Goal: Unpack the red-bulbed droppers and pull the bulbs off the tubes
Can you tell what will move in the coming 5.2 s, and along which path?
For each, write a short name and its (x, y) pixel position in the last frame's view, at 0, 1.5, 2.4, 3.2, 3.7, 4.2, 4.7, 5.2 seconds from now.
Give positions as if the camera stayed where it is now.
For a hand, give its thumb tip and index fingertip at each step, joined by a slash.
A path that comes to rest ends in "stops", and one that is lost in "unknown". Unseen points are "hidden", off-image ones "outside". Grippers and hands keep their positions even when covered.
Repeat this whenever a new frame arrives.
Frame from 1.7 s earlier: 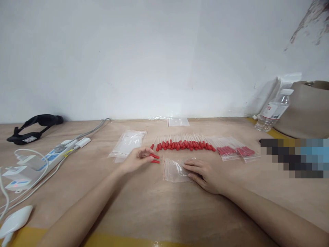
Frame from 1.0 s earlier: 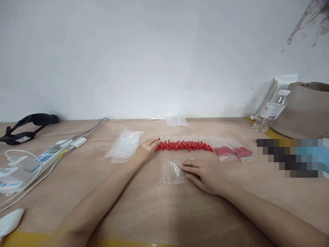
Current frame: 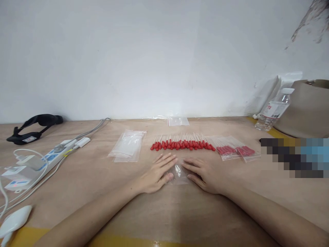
clear zip bag: (177, 172) (128, 145) stops
clear zip bag: (246, 150) hidden (178, 181) (174, 184) (175, 184) (175, 180) (175, 176) (173, 176)
left hand: (172, 175)/(178, 160) (122, 150)/(117, 144) (175, 189)/(180, 169) (179, 176)/(186, 171) (186, 177)/(184, 178) (177, 170)/(183, 169) (170, 182)/(173, 165) (170, 181)/(173, 164)

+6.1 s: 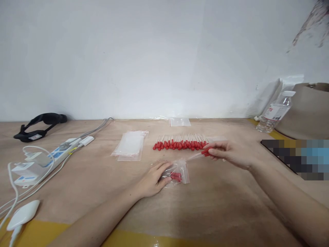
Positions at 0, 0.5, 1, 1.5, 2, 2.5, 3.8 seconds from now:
clear zip bag: (176, 172) (176, 173) (176, 173) (176, 173) (173, 181) (173, 182) (160, 179)
bunch of red-bulbed droppers: (203, 154) (205, 141) (199, 135) (198, 144) hidden hidden hidden
bunch of red-bulbed droppers: (175, 177) (175, 177) (175, 177) (175, 177) (175, 177) (175, 183) (200, 150)
left hand: (171, 179)/(174, 164) (171, 179)/(174, 165) (171, 179)/(174, 164) (171, 181)/(174, 165) (171, 188)/(175, 167) (171, 188)/(175, 168) (156, 178)/(161, 163)
right hand: (208, 151)/(204, 151) (204, 142)/(202, 140) (197, 137)/(196, 133) (187, 148)/(188, 145) (178, 188)/(179, 183) (180, 190)/(181, 185) (207, 144)/(203, 142)

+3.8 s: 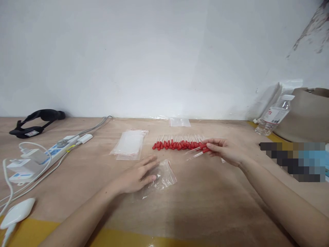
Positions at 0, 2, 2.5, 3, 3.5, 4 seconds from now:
clear zip bag: (159, 179) (129, 145) (127, 147) stops
clear zip bag: hidden (234, 134) (183, 176) (181, 168) (182, 167) (184, 173)
left hand: (155, 178)/(161, 163) (121, 141)/(116, 137) (175, 194)/(175, 170) (170, 162)/(168, 160) (174, 165)/(171, 174) (175, 169)/(172, 174)
right hand: (206, 145)/(203, 143) (243, 132)/(245, 135) (189, 175)/(195, 182) (184, 185)/(177, 171) (180, 170)/(174, 162) (177, 162)/(172, 165)

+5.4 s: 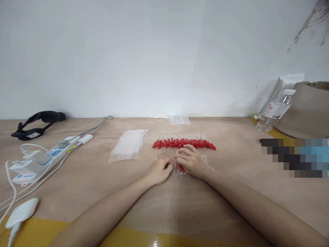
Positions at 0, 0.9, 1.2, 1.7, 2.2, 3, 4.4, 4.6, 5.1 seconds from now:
left hand: (172, 163)/(172, 169) (169, 165)/(171, 167) (167, 164)/(168, 166) (171, 166)/(175, 167) (170, 170)/(173, 173) (178, 166)/(182, 164) (176, 167)/(179, 156) (176, 167)/(179, 160) (173, 163)/(173, 158)
right hand: (178, 160)/(176, 161) (177, 163)/(175, 166) (179, 163)/(175, 165) (191, 173)/(185, 161) (192, 171)/(185, 160) (193, 168)/(186, 158) (190, 169)/(183, 157) stops

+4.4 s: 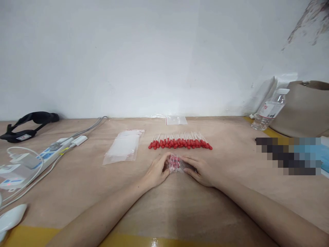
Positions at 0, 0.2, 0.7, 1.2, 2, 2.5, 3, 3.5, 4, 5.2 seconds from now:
clear zip bag: (177, 164) (177, 165) (178, 166) (176, 164) (177, 164) (175, 165) (175, 166) (174, 168) (174, 165) (175, 172)
bunch of red-bulbed droppers: (173, 162) (171, 163) (168, 161) (140, 138) (156, 141) hidden hidden hidden hidden hidden
bunch of red-bulbed droppers: hidden hidden hidden (176, 162) (176, 162) (176, 162) (171, 165) (162, 161) (146, 129) hidden
left hand: (172, 168)/(175, 157) (172, 168)/(175, 161) (168, 164)/(169, 159) (138, 138)/(138, 134) (160, 146)/(162, 143) (174, 166)/(176, 161) (168, 166)/(170, 164) (161, 162)/(162, 160) (142, 133)/(144, 133) (171, 172)/(178, 159)
right hand: (186, 170)/(179, 158) (186, 170)/(179, 159) (187, 170)/(179, 159) (187, 170)/(179, 159) (187, 170)/(179, 159) (186, 172)/(177, 163) (186, 173)/(179, 160) (186, 173)/(179, 161) (187, 173)/(179, 160) (186, 180)/(177, 165)

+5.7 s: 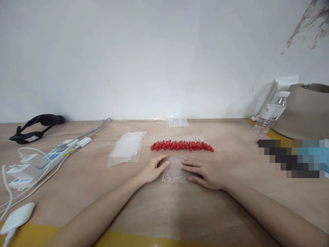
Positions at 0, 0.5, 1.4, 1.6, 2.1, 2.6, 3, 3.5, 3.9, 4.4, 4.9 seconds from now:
clear zip bag: (176, 170) (166, 162) (123, 151) stops
red dropper bulb: hidden hidden (153, 148) (152, 148) (158, 146) (174, 163) (175, 163) (175, 163) (175, 163) (174, 163) (164, 159)
clear dropper tube: hidden hidden (156, 141) (156, 141) (164, 142) (180, 162) (180, 163) (179, 164) (179, 163) (179, 164) (184, 159)
left hand: (169, 163)/(170, 156) (157, 153)/(153, 156) (150, 148)/(150, 144) (153, 149)/(155, 146) (157, 149)/(159, 145) (169, 165)/(174, 163) (178, 165)/(179, 163) (176, 163)/(177, 165) (176, 164)/(177, 162) (176, 164)/(173, 167) (165, 159)/(165, 160)
right hand: (191, 180)/(182, 168) (192, 177)/(182, 167) (190, 170)/(185, 160) (190, 171)/(185, 160) (193, 165)/(191, 149) (182, 162)/(181, 161) (180, 164)/(181, 166) (181, 166)/(180, 168) (180, 164)/(179, 164) (181, 165)/(181, 167) (188, 160)/(185, 159)

